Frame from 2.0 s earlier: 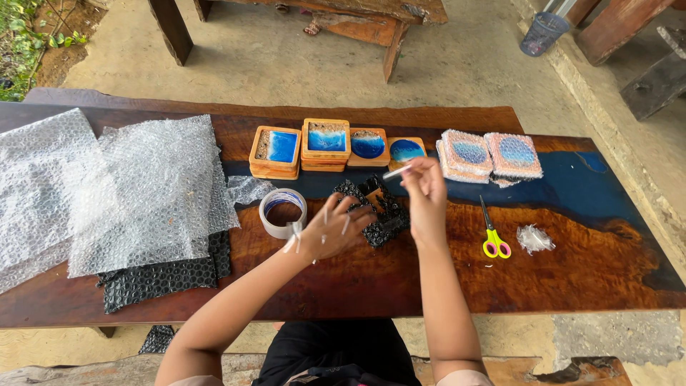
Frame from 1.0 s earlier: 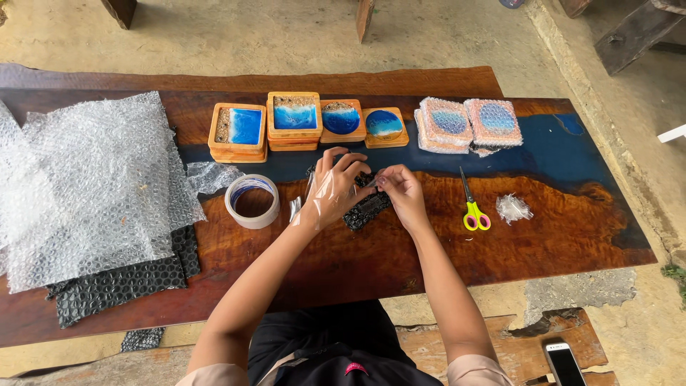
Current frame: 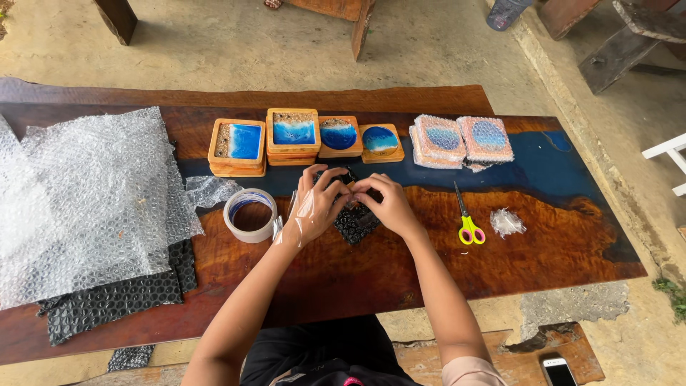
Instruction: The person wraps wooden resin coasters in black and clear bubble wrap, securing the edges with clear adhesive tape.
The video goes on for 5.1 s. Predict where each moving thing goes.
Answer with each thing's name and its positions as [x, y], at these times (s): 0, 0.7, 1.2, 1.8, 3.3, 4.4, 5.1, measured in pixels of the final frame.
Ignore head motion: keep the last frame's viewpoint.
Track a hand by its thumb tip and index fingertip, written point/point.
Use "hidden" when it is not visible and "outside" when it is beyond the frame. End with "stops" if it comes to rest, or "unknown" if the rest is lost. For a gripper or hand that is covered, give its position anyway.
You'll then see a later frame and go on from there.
clear tape strip: [353, 192] [385, 169] [368, 185] [353, 199] [362, 196] [370, 198] [382, 185]
left hand: [347, 196]/[342, 195] [333, 207]/[337, 194] [340, 203]/[346, 188] [349, 202]/[348, 197] [322, 208]/[338, 195] [361, 224]/[338, 197] [343, 215]/[337, 195]
right hand: [354, 194]/[352, 190] [380, 180]/[389, 167] [376, 183]/[375, 180] [355, 200]/[357, 198] [364, 194]/[366, 196] [371, 195]/[375, 198] [382, 178]/[383, 180]

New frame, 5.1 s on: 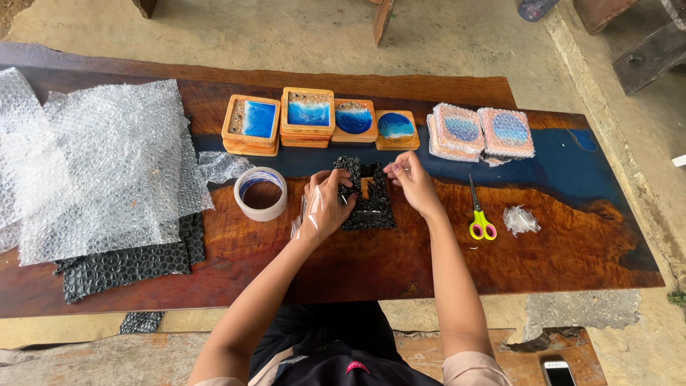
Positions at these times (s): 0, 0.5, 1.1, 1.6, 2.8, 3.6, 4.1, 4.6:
clear tape strip: [394, 172] [394, 175] [389, 175] [394, 175] [391, 173] [385, 176] [380, 175] [387, 171]
left hand: [352, 199]/[348, 178] [357, 195]/[331, 173] [357, 192]/[343, 176] stops
right hand: [395, 164]/[396, 167] [397, 170]/[396, 172] [388, 173]/[389, 177] [398, 170]/[396, 175] [396, 170]/[396, 174] [388, 174]/[389, 179] [383, 171]/[384, 177] [390, 167]/[390, 174]

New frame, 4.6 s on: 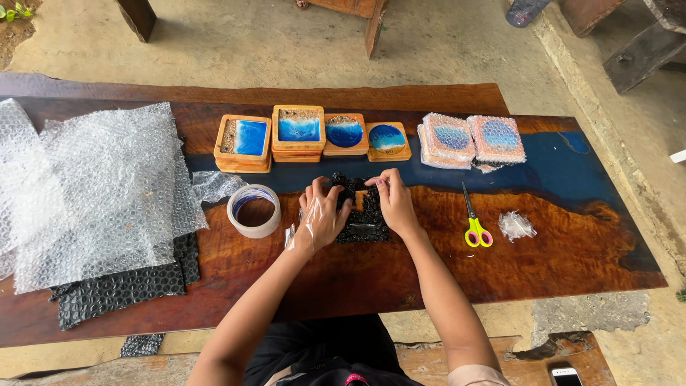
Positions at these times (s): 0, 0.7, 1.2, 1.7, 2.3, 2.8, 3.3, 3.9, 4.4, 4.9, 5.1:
wooden coaster in black bubble wrap: [359, 208] [359, 208] [356, 210] [359, 212] [360, 213] [359, 216] [362, 223] [359, 236] [357, 218] [357, 219] [362, 217]
clear tape strip: [378, 182] [378, 185] [375, 181] [374, 186] [380, 178] [379, 171] [383, 186] [372, 205] [361, 192] [360, 194] [362, 188]
left hand: [349, 202]/[340, 191] [334, 187]/[332, 162] [339, 188]/[339, 169] [359, 221]/[352, 184] [351, 225]/[351, 194] [350, 226]/[349, 191] [354, 229]/[352, 196] [350, 263]/[343, 225] [349, 241]/[343, 207] [350, 242]/[349, 197] [354, 243]/[354, 198]
right hand: [381, 179]/[381, 186] [380, 182]/[382, 187] [377, 180]/[379, 185] [375, 185]/[378, 190] [379, 176]/[379, 177] [375, 170]/[374, 170] [382, 186]/[383, 186] [373, 199]/[373, 202] [361, 190]/[364, 195] [362, 193]/[363, 196] [366, 188]/[368, 190]

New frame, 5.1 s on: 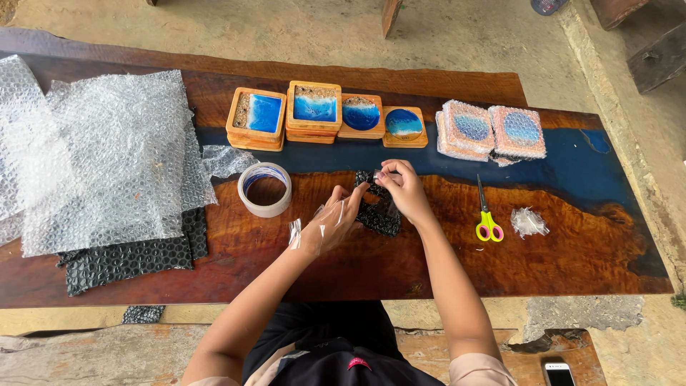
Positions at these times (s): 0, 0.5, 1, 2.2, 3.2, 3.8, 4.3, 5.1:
clear tape strip: [377, 175] [363, 175] [365, 177] [372, 177] [379, 177] [379, 179] hidden hidden
left hand: [366, 230]/[370, 184] [358, 227]/[365, 192] [353, 225]/[364, 199] [359, 231]/[368, 181] [366, 228]/[374, 174] [363, 224]/[375, 186] [364, 224]/[380, 185] [354, 207]/[352, 186]
right hand: [381, 174]/[383, 176] [366, 174]/[372, 176] [362, 179]/[372, 182] [372, 185]/[374, 185] [390, 179]/[391, 186] [390, 183]/[406, 181] [387, 179]/[383, 177] [379, 221]/[377, 213]

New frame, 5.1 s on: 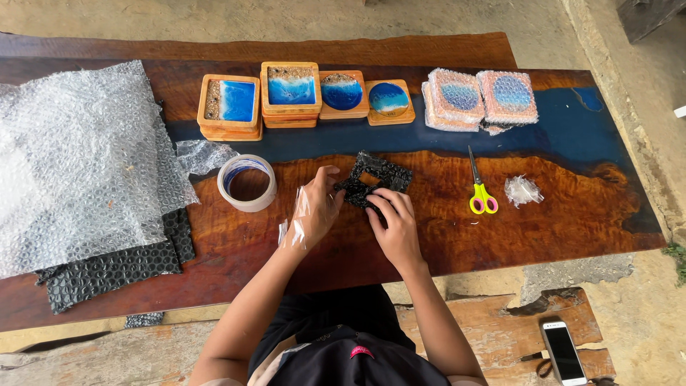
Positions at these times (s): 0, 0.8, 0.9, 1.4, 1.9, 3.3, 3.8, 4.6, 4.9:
wooden coaster in black bubble wrap: [373, 182] [374, 177] [374, 178] [374, 178] [372, 181] [367, 185] [356, 195] stops
black bubble wrap strip: hidden hidden hidden hidden hidden hidden hidden [152, 183] [140, 175]
left hand: [342, 193]/[338, 171] [349, 192]/[340, 180] [348, 194]/[341, 180] [345, 198]/[351, 194] [345, 188]/[347, 182] [342, 200]/[340, 177] [171, 213]/[156, 194] [121, 196]/[117, 187] [78, 197]/[78, 188]
right hand: [369, 207]/[366, 198] [358, 184]/[363, 185] [357, 183]/[362, 184] [364, 184]/[365, 183] [359, 185]/[365, 186] [366, 201]/[368, 195] [255, 224]/[248, 223] [177, 206]/[171, 206] [168, 200]/[171, 191]

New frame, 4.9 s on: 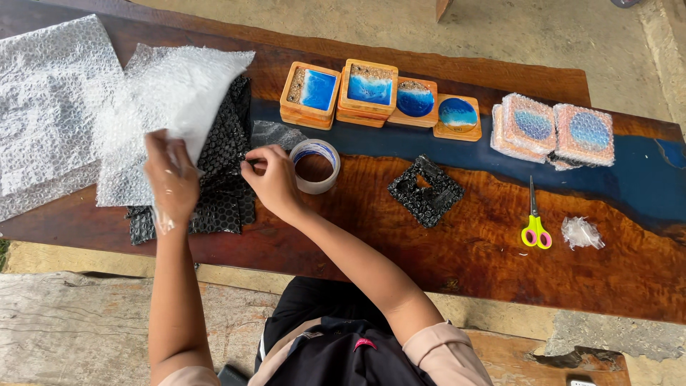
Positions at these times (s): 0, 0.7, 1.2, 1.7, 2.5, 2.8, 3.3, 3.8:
black bubble wrap strip: [226, 137] [208, 143] [417, 139] [455, 195] [492, 215] stops
clear bubble wrap sheets: [166, 118] [142, 89] [195, 119] [202, 133] stops
left hand: [173, 145]/[175, 138] [89, 101]/[88, 106] [262, 160]/[243, 131] [390, 202]/[408, 172] [395, 183]/[391, 167] [396, 184]/[390, 170] [399, 196]/[401, 186] [409, 200]/[411, 182]
right hand: [243, 165]/[246, 158] [259, 159]/[259, 159] [503, 143]/[480, 144] [481, 209]/[498, 210] [460, 167]/[462, 166] [430, 177]/[437, 182] [415, 185]/[415, 183] [416, 192]/[412, 188]

